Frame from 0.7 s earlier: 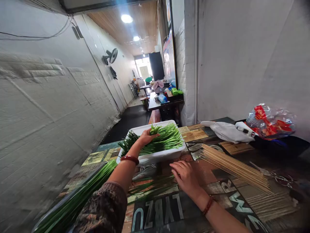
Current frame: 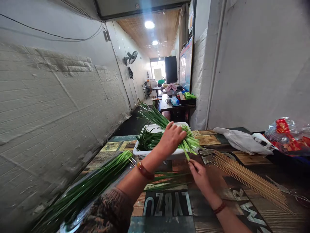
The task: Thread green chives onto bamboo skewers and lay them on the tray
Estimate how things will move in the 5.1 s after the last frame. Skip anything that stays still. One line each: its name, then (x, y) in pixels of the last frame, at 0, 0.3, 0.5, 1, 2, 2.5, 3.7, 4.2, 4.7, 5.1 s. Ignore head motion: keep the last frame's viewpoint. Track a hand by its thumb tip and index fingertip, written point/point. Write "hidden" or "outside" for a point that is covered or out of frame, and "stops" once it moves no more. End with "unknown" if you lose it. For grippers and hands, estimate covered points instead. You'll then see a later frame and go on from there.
bunch of green chives: (167, 126) (172, 154) (172, 158) (172, 164) (168, 156) (146, 155) (142, 161) (145, 160) (141, 162) (146, 177)
left hand: (183, 137)/(183, 137) (184, 167)/(184, 166) (182, 171)/(184, 166) (160, 176)/(161, 165) (178, 189)/(175, 173) (158, 161)/(160, 162) (155, 164)/(154, 165) (161, 170)/(159, 166) (151, 167)/(150, 162) (126, 167)/(124, 168)
right hand: (192, 164)/(186, 160) (187, 166)/(180, 164) (176, 179)/(173, 169) (172, 193)/(173, 191) (166, 188)/(159, 185) (175, 167)/(171, 171) (200, 151)/(197, 149) (170, 183)/(167, 175) (168, 193)/(166, 189) (183, 185)/(179, 178)

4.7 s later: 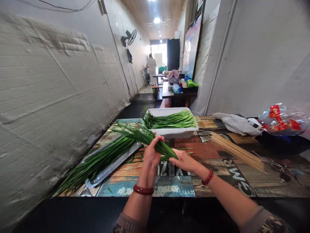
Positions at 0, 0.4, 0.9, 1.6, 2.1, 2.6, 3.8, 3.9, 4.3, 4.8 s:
bunch of green chives: (146, 138) (152, 150) (159, 148) stops
bamboo skewer: hidden hidden hidden hidden (230, 149) (209, 152) (210, 152) (206, 160) (204, 162) (205, 159)
left hand: (159, 137)/(157, 134) (135, 139)/(133, 140) (163, 150)/(162, 138) (175, 148)/(177, 142) (184, 146)/(186, 143) (182, 143)/(182, 143) (189, 150)/(191, 149) (190, 155)/(190, 154) (185, 157)/(186, 156) (183, 146)/(185, 147)
right hand: (171, 158)/(169, 155) (183, 155)/(180, 150) (182, 156)/(178, 146) (205, 145)/(202, 139) (216, 144)/(215, 144) (203, 143)/(197, 139) (201, 136)/(199, 134) (198, 137)/(197, 136) (194, 141)/(194, 140) (191, 137)/(188, 138)

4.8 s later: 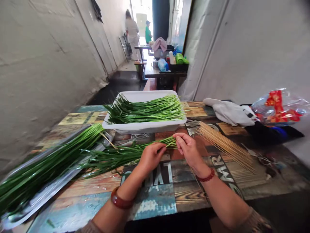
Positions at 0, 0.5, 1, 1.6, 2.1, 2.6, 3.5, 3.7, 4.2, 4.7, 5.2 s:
bamboo skewer: (192, 168) (190, 175) (193, 188) (190, 186) (189, 183) (190, 185) (192, 189) (190, 185) (191, 190) (193, 191) (197, 204)
left hand: (164, 148)/(167, 148) (168, 153)/(170, 152) (164, 146)/(167, 148) (167, 148)/(166, 150) (167, 149)/(167, 151) (167, 150)/(167, 152) (168, 151)/(169, 155) (167, 151)/(168, 152) (169, 154)/(171, 157) (160, 147)/(162, 145) (165, 153)/(165, 152)
right hand: (175, 137)/(172, 137) (178, 147)/(176, 143) (177, 150)/(173, 148) (170, 153)/(166, 150) (171, 153)/(167, 151) (172, 154)/(167, 152) (171, 154)/(171, 157) (171, 154)/(171, 144) (172, 153)/(173, 153) (172, 155)/(171, 155) (175, 163)/(174, 163)

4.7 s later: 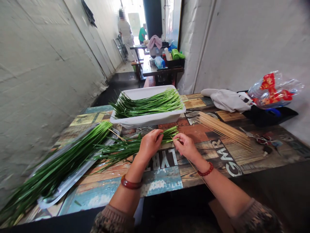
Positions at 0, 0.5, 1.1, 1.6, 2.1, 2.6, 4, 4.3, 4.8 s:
bamboo skewer: (195, 168) (199, 179) (196, 163) (190, 155) (195, 154) (197, 151) (192, 154) stops
left hand: (162, 135)/(164, 134) (167, 141)/(167, 141) (161, 133)/(161, 134) (163, 131)/(165, 128) (167, 130)/(170, 127) (172, 131)/(171, 132) stops
right hand: (174, 141)/(173, 141) (176, 148)/(176, 148) (174, 135)/(174, 136) (170, 133)/(169, 134) (177, 128)/(174, 130) (180, 125)/(177, 128) (174, 133)/(169, 132) (174, 133)/(170, 133) (175, 133)/(173, 125)

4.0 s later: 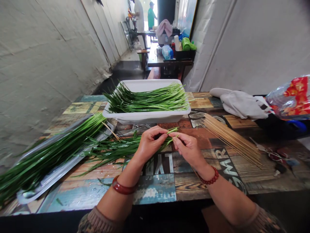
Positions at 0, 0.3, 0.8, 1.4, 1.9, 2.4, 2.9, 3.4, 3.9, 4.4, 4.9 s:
bamboo skewer: (191, 166) (190, 165) (190, 166) (190, 172) (190, 168) (189, 171) (197, 181) (198, 183) (196, 182) (197, 185) (191, 168)
left hand: (168, 135)/(170, 135) (168, 135)/(171, 135) (169, 136)/(170, 138) (173, 138)/(174, 141) (171, 137)/(170, 142) (170, 138)/(169, 143) (177, 148)/(179, 152) (175, 146)/(175, 150) (167, 139)/(170, 140) (166, 137)/(166, 136) (168, 134)/(170, 133)
right hand: (174, 138)/(168, 135) (174, 138)/(169, 136) (174, 139)/(174, 128) (181, 132)/(175, 130) (175, 136)/(174, 138) (174, 135)/(173, 136) (180, 146)/(178, 148) (178, 147)/(178, 151) (176, 147)/(176, 151) (175, 146)/(173, 148) (173, 137)/(170, 137)

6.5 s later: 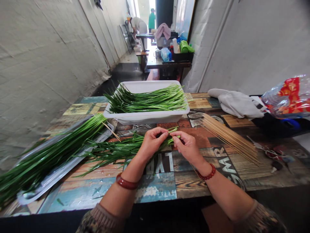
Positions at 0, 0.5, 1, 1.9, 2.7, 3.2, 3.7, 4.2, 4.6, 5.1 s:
bamboo skewer: (191, 166) (191, 168) (191, 169) (193, 171) (196, 181) (195, 177) (193, 174) (194, 168) stops
left hand: (169, 134)/(170, 135) (169, 134)/(169, 137) (170, 135)/(170, 139) (174, 141)/(172, 147) (170, 148)/(170, 143) (169, 148)/(166, 150) (165, 134)/(167, 135) (165, 134)/(169, 136) (169, 135)/(169, 137) (169, 135)/(170, 137)
right hand: (173, 137)/(170, 136) (173, 138)/(174, 128) (173, 138)/(173, 132) (174, 136)/(173, 141) (175, 159)/(176, 157) (173, 153)/(174, 153) (172, 140)/(172, 142) (174, 136)/(173, 138) (174, 137)/(171, 138) (173, 138)/(170, 138)

